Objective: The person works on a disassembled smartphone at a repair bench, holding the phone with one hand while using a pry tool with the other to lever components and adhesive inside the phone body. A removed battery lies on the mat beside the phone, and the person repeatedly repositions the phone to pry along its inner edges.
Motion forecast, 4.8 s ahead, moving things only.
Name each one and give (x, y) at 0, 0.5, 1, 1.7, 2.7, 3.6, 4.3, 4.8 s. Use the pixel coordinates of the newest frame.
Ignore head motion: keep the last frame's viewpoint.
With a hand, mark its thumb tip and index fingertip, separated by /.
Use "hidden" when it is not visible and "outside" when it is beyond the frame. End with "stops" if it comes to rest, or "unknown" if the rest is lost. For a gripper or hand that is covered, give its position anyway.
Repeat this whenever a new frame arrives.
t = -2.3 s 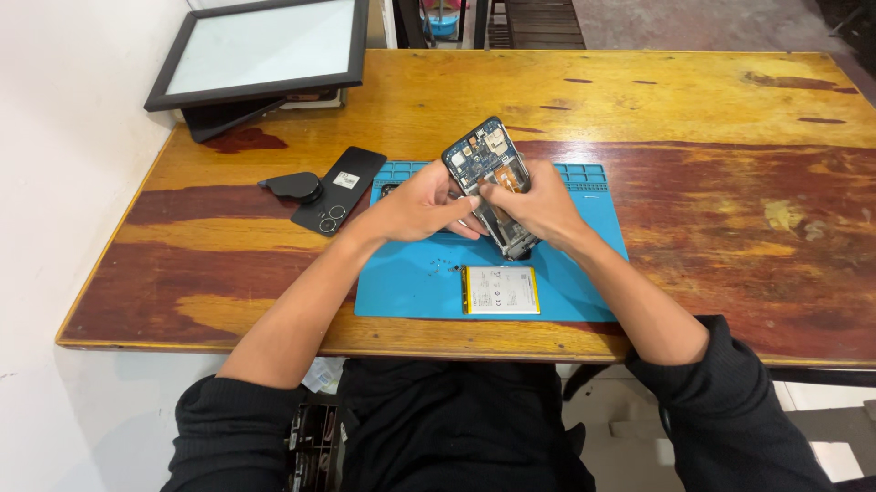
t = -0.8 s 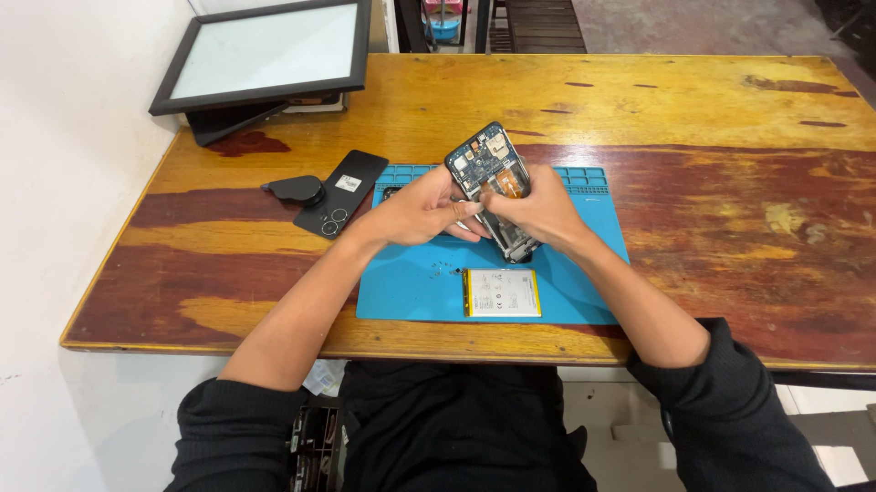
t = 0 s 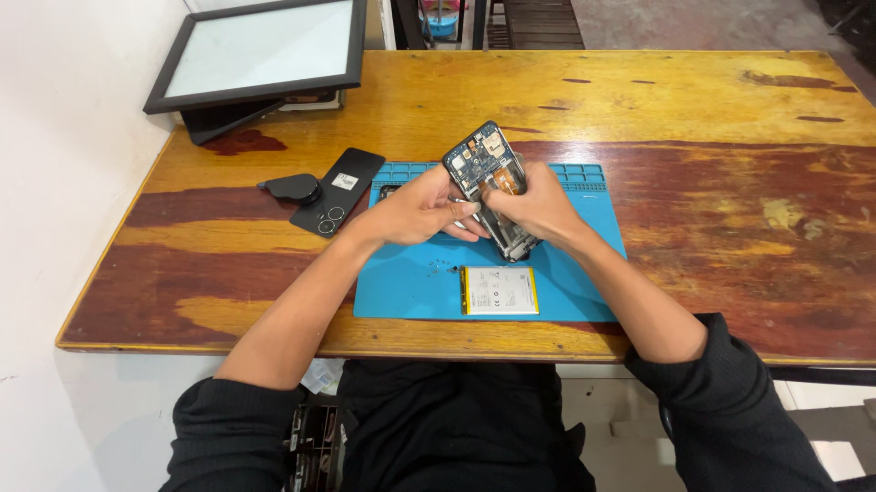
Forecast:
opened smartphone chassis with exposed circuit board: (494, 189) (495, 189) (494, 188) (493, 189) (491, 188) (490, 189) (485, 188) (423, 131)
left hand: (474, 207)/(487, 181) (473, 205)/(488, 182) (472, 205)/(486, 181) (470, 204)/(486, 175) (470, 204)/(485, 175) (469, 203)/(481, 178) (473, 185)/(478, 159) (420, 127)/(407, 109)
right hand: (489, 194)/(491, 191) (484, 192)/(491, 194) (485, 187)/(495, 197) (492, 183)/(496, 195) (486, 187)/(497, 198) (488, 193)/(494, 193) (498, 164)/(484, 190) (516, 164)/(523, 171)

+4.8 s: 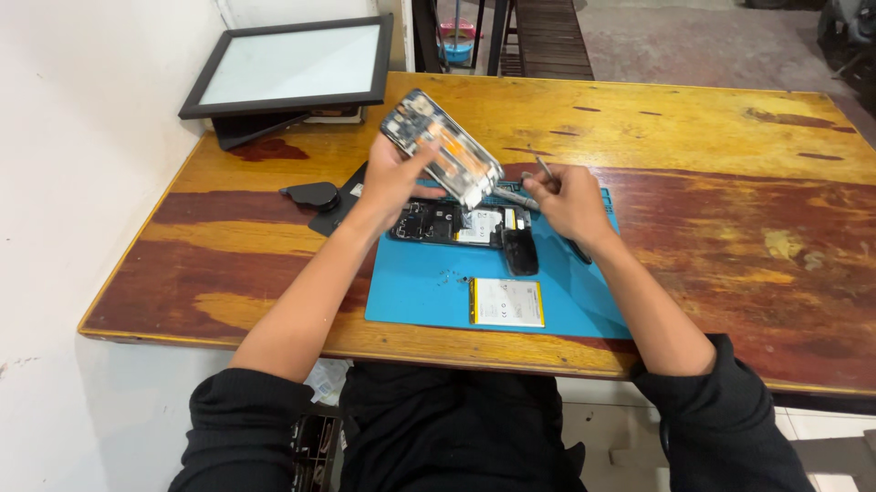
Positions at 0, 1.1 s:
opened smartphone chassis with exposed circuit board: (441, 148) (384, 151)
thin metal pry tool: (546, 171) (517, 213)
left hand: (438, 144)/(426, 127) (351, 87)/(390, 90)
right hand: (529, 183)/(534, 191) (499, 256)/(524, 223)

